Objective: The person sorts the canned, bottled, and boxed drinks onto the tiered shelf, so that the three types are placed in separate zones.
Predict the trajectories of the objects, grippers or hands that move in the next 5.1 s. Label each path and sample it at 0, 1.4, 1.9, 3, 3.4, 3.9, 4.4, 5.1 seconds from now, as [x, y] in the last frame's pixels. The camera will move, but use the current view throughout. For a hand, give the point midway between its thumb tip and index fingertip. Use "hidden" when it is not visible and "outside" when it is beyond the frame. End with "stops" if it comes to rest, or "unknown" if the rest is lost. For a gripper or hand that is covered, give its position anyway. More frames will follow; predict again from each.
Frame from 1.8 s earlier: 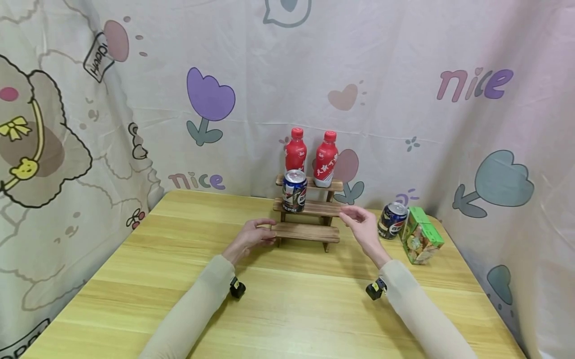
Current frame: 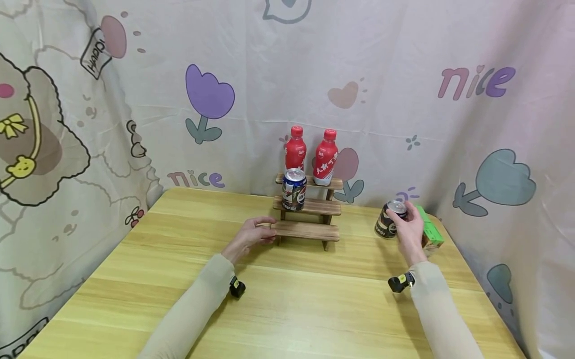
blue Pepsi can: [390, 219] [376, 222] [368, 218] [350, 205] [340, 201] [330, 196] [325, 193] [325, 192]
right hand: [396, 207] [377, 214] [370, 207] [351, 192] [338, 189] [328, 184] [321, 183] [321, 181]

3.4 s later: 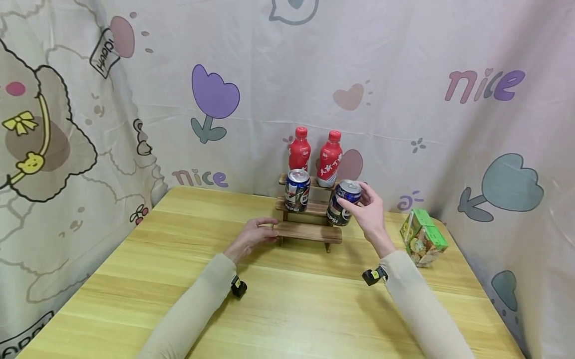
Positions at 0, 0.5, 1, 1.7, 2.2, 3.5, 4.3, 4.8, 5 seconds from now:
blue Pepsi can: [343, 202] [333, 197] [328, 194] stops
right hand: [342, 191] [331, 186] [325, 184] [325, 182] [324, 182] [354, 211] [407, 220] [430, 227] [432, 232]

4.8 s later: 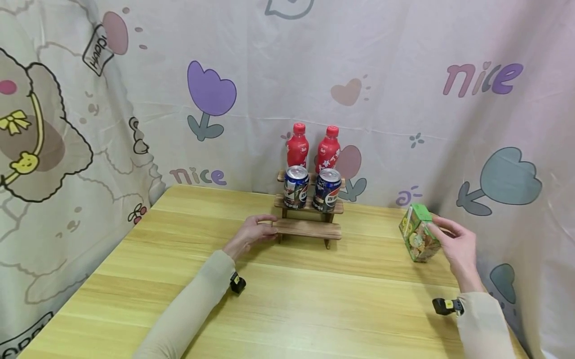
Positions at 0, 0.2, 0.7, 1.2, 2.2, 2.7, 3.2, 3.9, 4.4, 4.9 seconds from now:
green and orange juice box: [425, 243] [425, 243] [425, 242] [427, 242] [406, 245] [384, 238] [363, 231] [341, 229] [323, 223] [309, 215]
right hand: [429, 223] [431, 227] [431, 233] [432, 235] [414, 231] [396, 227] [374, 220] [350, 217] [330, 211] [315, 203]

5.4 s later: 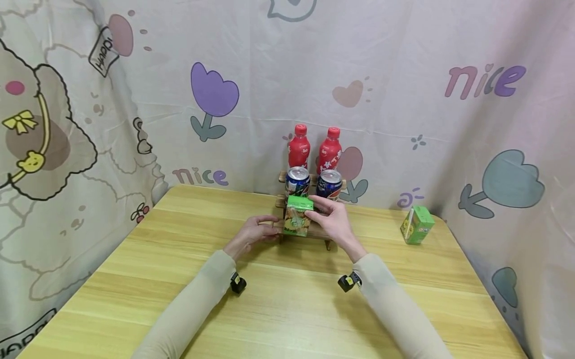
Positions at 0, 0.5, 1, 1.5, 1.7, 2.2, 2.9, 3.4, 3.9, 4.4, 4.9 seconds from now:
right hand: [301, 206] [298, 207] [296, 208] [301, 208] [307, 210] [334, 215] [371, 228] [394, 226] [412, 220] [420, 218] [420, 218]

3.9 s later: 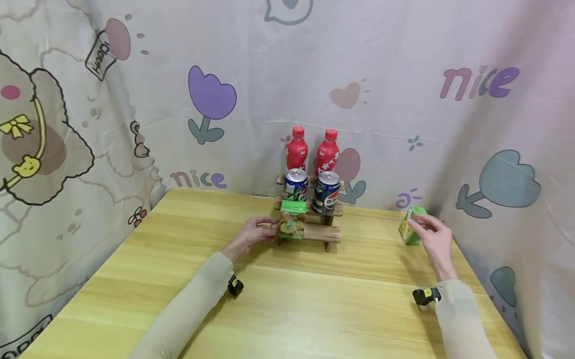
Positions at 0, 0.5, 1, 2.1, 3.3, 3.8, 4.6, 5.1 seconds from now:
green and yellow juice box with straw: [412, 226] [415, 226] [415, 225] [386, 228] [348, 223] [332, 221] [327, 221] [325, 221]
right hand: [410, 220] [418, 218] [418, 219] [392, 219] [353, 215] [336, 213] [330, 213] [327, 212]

